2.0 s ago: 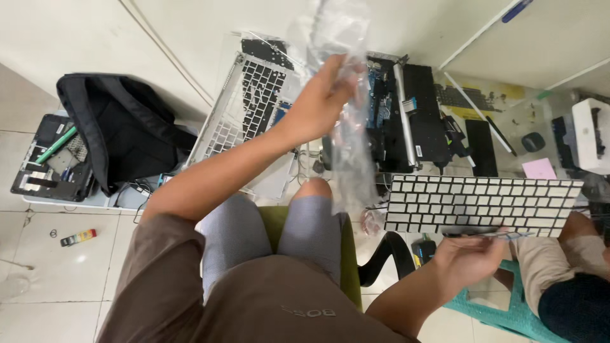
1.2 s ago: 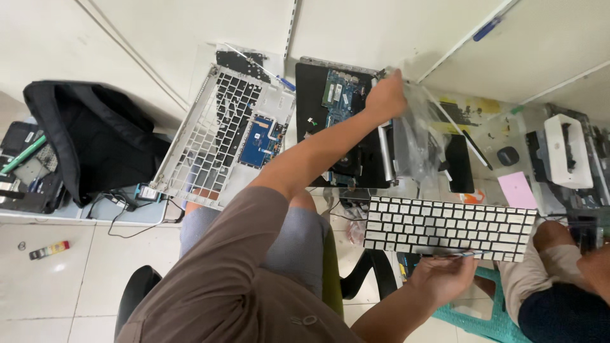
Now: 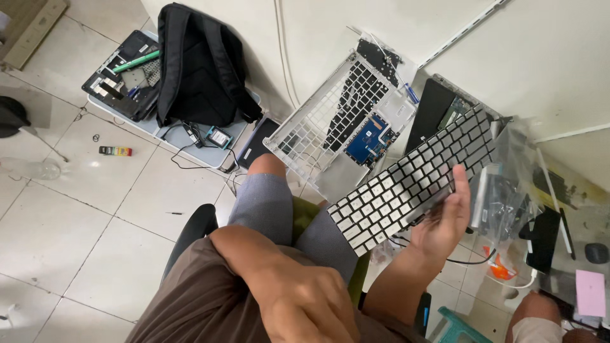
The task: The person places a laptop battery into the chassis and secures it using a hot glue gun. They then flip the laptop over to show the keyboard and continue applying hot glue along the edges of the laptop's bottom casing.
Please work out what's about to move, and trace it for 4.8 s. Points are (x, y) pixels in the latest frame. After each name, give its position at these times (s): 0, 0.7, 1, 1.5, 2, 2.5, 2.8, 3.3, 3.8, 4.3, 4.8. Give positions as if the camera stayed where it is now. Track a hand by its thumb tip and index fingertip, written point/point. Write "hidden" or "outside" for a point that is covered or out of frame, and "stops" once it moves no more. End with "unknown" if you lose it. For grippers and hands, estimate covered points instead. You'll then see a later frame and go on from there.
laptop keyboard with silver keys and black back: (415, 179) (371, 189) (401, 221) (462, 148) (350, 76) (344, 99) (345, 107) (345, 117) (347, 118) (368, 88) (455, 108)
silver laptop palmrest frame with blue touchpad board: (341, 129) (339, 127) (334, 130) (302, 99) (306, 137) (320, 152) (330, 150) (329, 147) (327, 148) (324, 140) (320, 140)
left hand: outside (318, 175)/(311, 174) (300, 170)/(297, 164) (242, 162)/(240, 172) (228, 141)/(232, 145) (272, 119)/(273, 120) (280, 113)/(269, 91) (352, 177)/(347, 156) (350, 172)/(348, 160) (352, 170)/(347, 159) (350, 167)/(349, 166)
right hand: (456, 202)/(462, 177) (383, 219)/(423, 155) (438, 191)/(438, 186) (554, 143)/(536, 142) (420, 92)/(444, 113) (376, 93)/(380, 103) (375, 102)/(373, 116) (371, 111)/(369, 124) (376, 114)/(373, 130) (413, 105)/(401, 122) (466, 167)/(442, 174)

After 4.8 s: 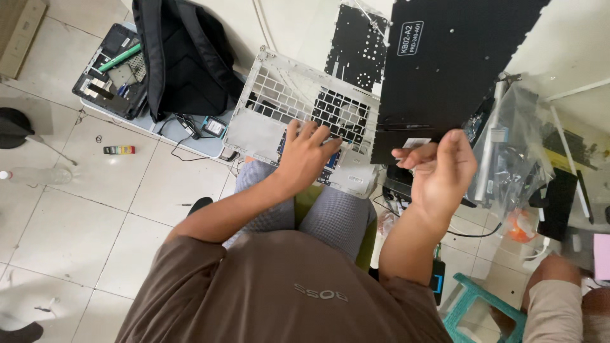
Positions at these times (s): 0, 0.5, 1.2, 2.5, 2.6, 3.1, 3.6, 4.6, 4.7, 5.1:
laptop keyboard with silver keys and black back: (443, 76) (467, 94) (394, 72) (363, 80) (363, 80) (363, 80) (363, 80) (363, 80) (363, 81) (364, 75)
left hand: (339, 149)/(338, 149) (332, 148)/(334, 149) (345, 145)/(342, 140) (310, 169)/(322, 181) (310, 168)/(322, 181) (313, 177)/(319, 183) (315, 181)/(317, 184) (347, 194)/(338, 147) (346, 195)/(342, 148) (345, 196)/(343, 160)
right hand: (460, 141)/(434, 150) (470, 161)/(444, 167) (439, 82)/(424, 101) (343, 147)/(348, 146) (342, 145)/(348, 144) (352, 134)/(360, 141) (342, 151)/(341, 148) (372, 126)/(376, 116) (381, 113)/(398, 87) (377, 128)/(403, 67)

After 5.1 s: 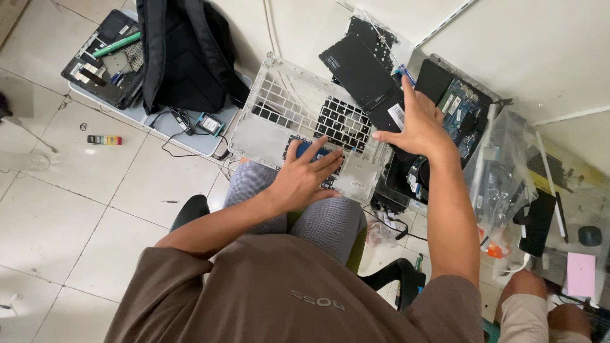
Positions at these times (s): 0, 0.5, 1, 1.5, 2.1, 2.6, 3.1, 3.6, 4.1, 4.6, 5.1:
laptop keyboard with silver keys and black back: (370, 88) (321, 99) (301, 109) (374, 70) (368, 83) (303, 135) (311, 161) (302, 165) (296, 169) (354, 156) (333, 166)
silver laptop palmrest frame with blue touchpad board: (311, 130) (302, 136) (291, 145) (293, 136) (290, 137) (298, 152) stops
left hand: (342, 203)/(342, 168) (342, 201)/(341, 172) (342, 203)/(341, 173) (342, 204)/(341, 174) (342, 204)/(342, 173) (333, 191)/(332, 144) (310, 178)/(318, 159) (315, 176)/(321, 157) (307, 174)/(314, 155) (331, 157)/(326, 121) (334, 131)/(338, 127)
right hand: (377, 139)/(406, 83) (360, 154)/(356, 101) (342, 157)/(332, 109) (429, 128)/(394, 110) (407, 141)/(389, 123) (344, 189)/(341, 143) (370, 166)/(363, 157) (353, 170)/(348, 154) (318, 240)/(331, 162) (336, 175)/(334, 175) (379, 193)/(404, 132)

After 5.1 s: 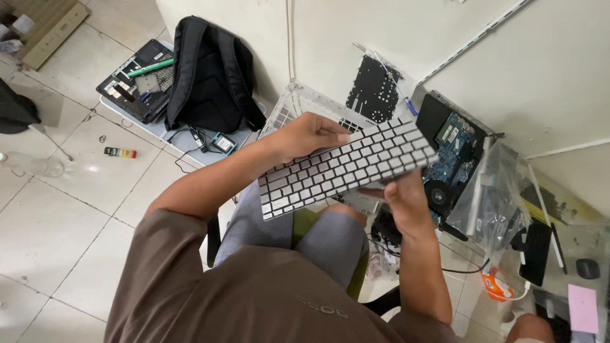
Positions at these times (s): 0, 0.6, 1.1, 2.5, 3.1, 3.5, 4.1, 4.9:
laptop keyboard with silver keys and black back: (348, 167) (371, 135) (354, 120) (337, 122) (332, 128) (332, 128) (333, 129) (337, 117)
silver laptop palmrest frame with blue touchpad board: (319, 133) (319, 133) (319, 133) (324, 132) (316, 136) (314, 136) (314, 137) (345, 112)
left hand: (348, 141)/(351, 139) (325, 138)/(345, 174) (327, 132)/(338, 156) (277, 137)/(261, 114) (274, 141)/(273, 121) (273, 142)/(273, 122) (284, 123)/(278, 122) (264, 110)/(264, 101)
right hand: (388, 191)/(409, 144) (434, 164)/(426, 165) (410, 152)/(415, 145) (342, 159)/(337, 133) (334, 159)/(325, 138) (333, 162)/(325, 140) (331, 163)/(322, 143) (418, 143)/(430, 127)

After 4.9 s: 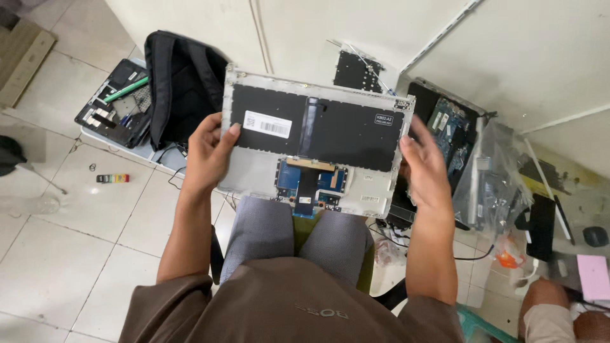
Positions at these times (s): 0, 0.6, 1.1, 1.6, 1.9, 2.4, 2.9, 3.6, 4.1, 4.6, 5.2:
laptop keyboard with silver keys and black back: (315, 128) (303, 183) (295, 185) (293, 188) (294, 190) (294, 186) (292, 189) (299, 223) (298, 222) (306, 228) (310, 230)
silver laptop palmrest frame with blue touchpad board: (313, 145) (301, 193) (297, 196) (294, 198) (295, 200) (296, 195) (296, 198) (310, 225) (310, 224) (329, 223) (338, 230)
left hand: (238, 131)/(237, 121) (219, 184)/(216, 174) (223, 190)/(213, 177) (223, 192)/(212, 178) (222, 193)/(211, 177) (222, 194)/(211, 177) (226, 199)/(212, 177) (317, 211)/(288, 195) (311, 205)/(279, 196) (299, 188)/(268, 170) (335, 205)/(325, 150)
right hand: (403, 145)/(415, 123) (392, 188)/(393, 191) (383, 210)/(383, 183) (385, 205)/(383, 203) (386, 203)/(382, 203) (377, 214)/(376, 190) (384, 215)/(380, 219) (342, 223)/(339, 204) (347, 210)/(341, 190) (368, 225)/(359, 197) (367, 224)/(362, 195)

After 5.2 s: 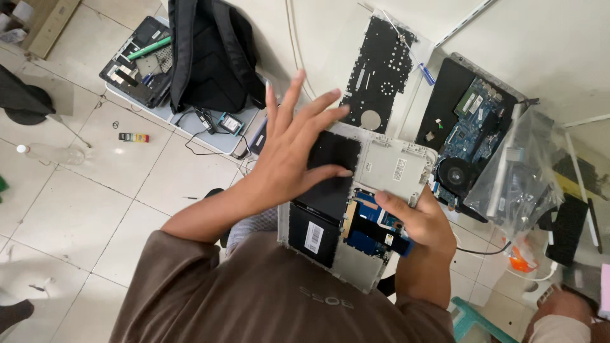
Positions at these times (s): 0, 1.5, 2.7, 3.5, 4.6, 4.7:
laptop keyboard with silver keys and black back: (322, 200) (340, 156) (349, 131) (351, 130) (313, 95) (313, 95)
silver laptop palmrest frame with blue touchpad board: (351, 205) (338, 139) (336, 123) (338, 123) (291, 85) (291, 85)
black perforated keyboard backplate: (376, 76) (376, 76) (376, 76) (376, 76) (385, 89) (386, 90)
left hand: (351, 176)/(347, 114) (288, 137)/(278, 130) (307, 147)/(283, 133) (306, 150)/(293, 141) (257, 132)/(245, 130) (257, 131)/(244, 129)
right hand: (383, 201)/(381, 172) (413, 102)/(427, 78) (331, 152)/(328, 130) (318, 159)/(314, 141) (353, 134)/(418, 100) (360, 128)/(428, 101)

